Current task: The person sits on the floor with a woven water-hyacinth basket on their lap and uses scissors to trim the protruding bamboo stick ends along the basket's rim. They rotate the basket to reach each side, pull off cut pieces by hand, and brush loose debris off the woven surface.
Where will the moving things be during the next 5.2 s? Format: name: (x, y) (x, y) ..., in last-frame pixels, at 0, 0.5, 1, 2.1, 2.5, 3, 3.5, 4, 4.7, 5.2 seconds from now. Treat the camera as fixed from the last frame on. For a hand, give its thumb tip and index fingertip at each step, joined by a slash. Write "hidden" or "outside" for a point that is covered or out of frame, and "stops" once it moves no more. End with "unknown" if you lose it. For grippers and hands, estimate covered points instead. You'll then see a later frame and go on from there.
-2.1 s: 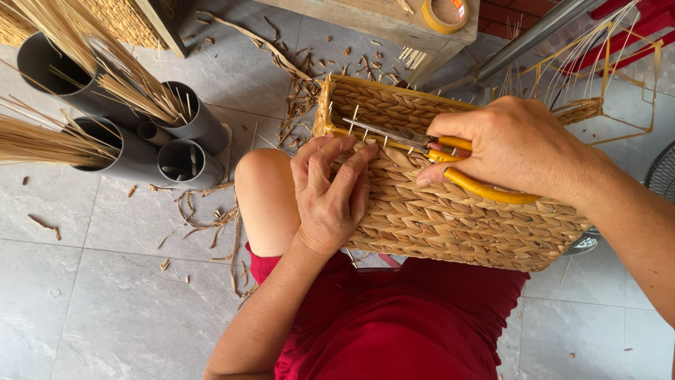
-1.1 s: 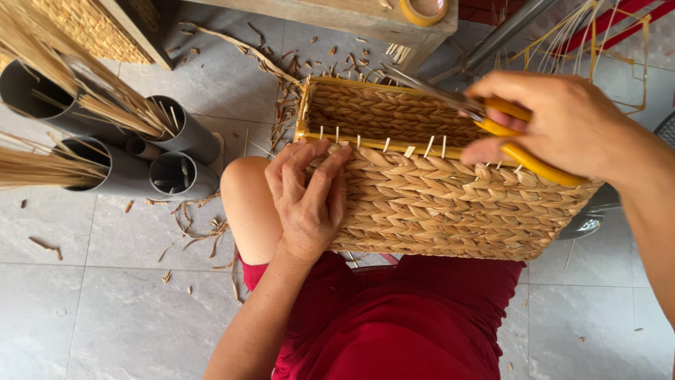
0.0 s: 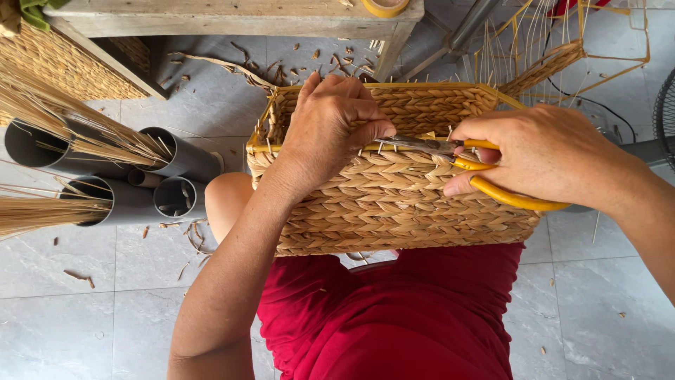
yellow-handled scissors: (464, 160) (457, 159) (545, 189) (496, 176) (495, 174) (538, 194) (519, 168) (532, 189) (517, 183) (531, 189)
left hand: (390, 131)/(384, 123) (386, 115)/(379, 107) (425, 135)/(419, 128) (436, 135)/(428, 130) (435, 134)/(427, 127) (431, 129)/(429, 120) (440, 163)/(433, 144) (436, 148)/(431, 132) (430, 191)/(458, 162) (430, 190)/(458, 164)
right hand: (446, 201)/(463, 153) (442, 193)/(466, 158) (526, 228)/(540, 174) (479, 213)/(507, 180) (478, 211)/(508, 182) (514, 229)/(537, 176) (491, 199)/(516, 152) (506, 219)/(531, 170) (503, 215)/(531, 186) (511, 227)/(540, 182)

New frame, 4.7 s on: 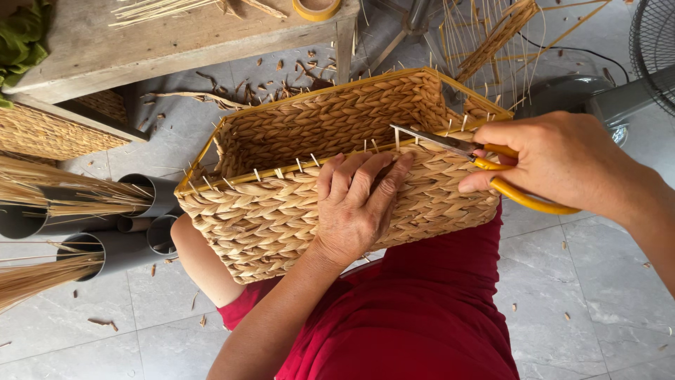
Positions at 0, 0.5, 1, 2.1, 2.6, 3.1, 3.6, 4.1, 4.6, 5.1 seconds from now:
yellow-handled scissors: (482, 158) (495, 163) (472, 157) (454, 186) (448, 179) (462, 172) (520, 168) (515, 176) (516, 172) (524, 174)
left hand: (393, 185)/(408, 154) (393, 184)/(409, 156) (396, 183)/(410, 156) (388, 197)/(398, 162) (405, 193)/(395, 147) (382, 193)/(381, 161) (376, 189)/(366, 152) (365, 196)/(365, 165) (383, 186)/(368, 146) (317, 198)/(304, 169)
right hand: (473, 194)/(499, 159) (481, 206)/(504, 154) (461, 191)/(482, 155) (436, 195)/(455, 162) (422, 202)/(445, 156) (432, 189)/(463, 152) (479, 167)/(516, 149) (480, 176)/(516, 155) (481, 173)/(518, 150) (487, 170)/(527, 149)

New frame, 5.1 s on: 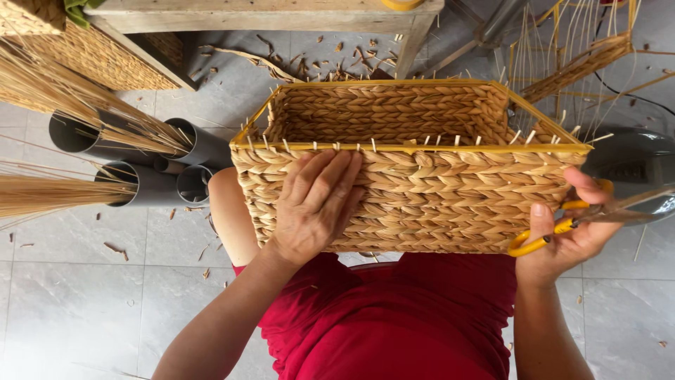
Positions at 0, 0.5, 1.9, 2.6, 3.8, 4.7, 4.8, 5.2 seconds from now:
woven water-hyacinth basket: (401, 167) (406, 169) (411, 169) (400, 168) (389, 165) (409, 157) (410, 156) (390, 178)
yellow-handled scissors: (580, 216) (584, 217) (580, 205) (577, 210) (561, 216) (587, 207) (592, 206) (619, 221)
left hand: (359, 186)/(357, 154) (379, 200)/(373, 154) (306, 167)/(289, 138) (345, 167)/(335, 135) (449, 119)/(444, 119) (518, 143)/(508, 128) (515, 145)/(498, 132) (501, 167)/(459, 177)
right hand: (540, 203)/(592, 191) (543, 203)/(597, 190) (545, 191)/(594, 179) (539, 197)/(586, 189) (522, 202)/(571, 189) (548, 194)/(583, 184) (551, 195)/(586, 185) (587, 208)/(614, 199)

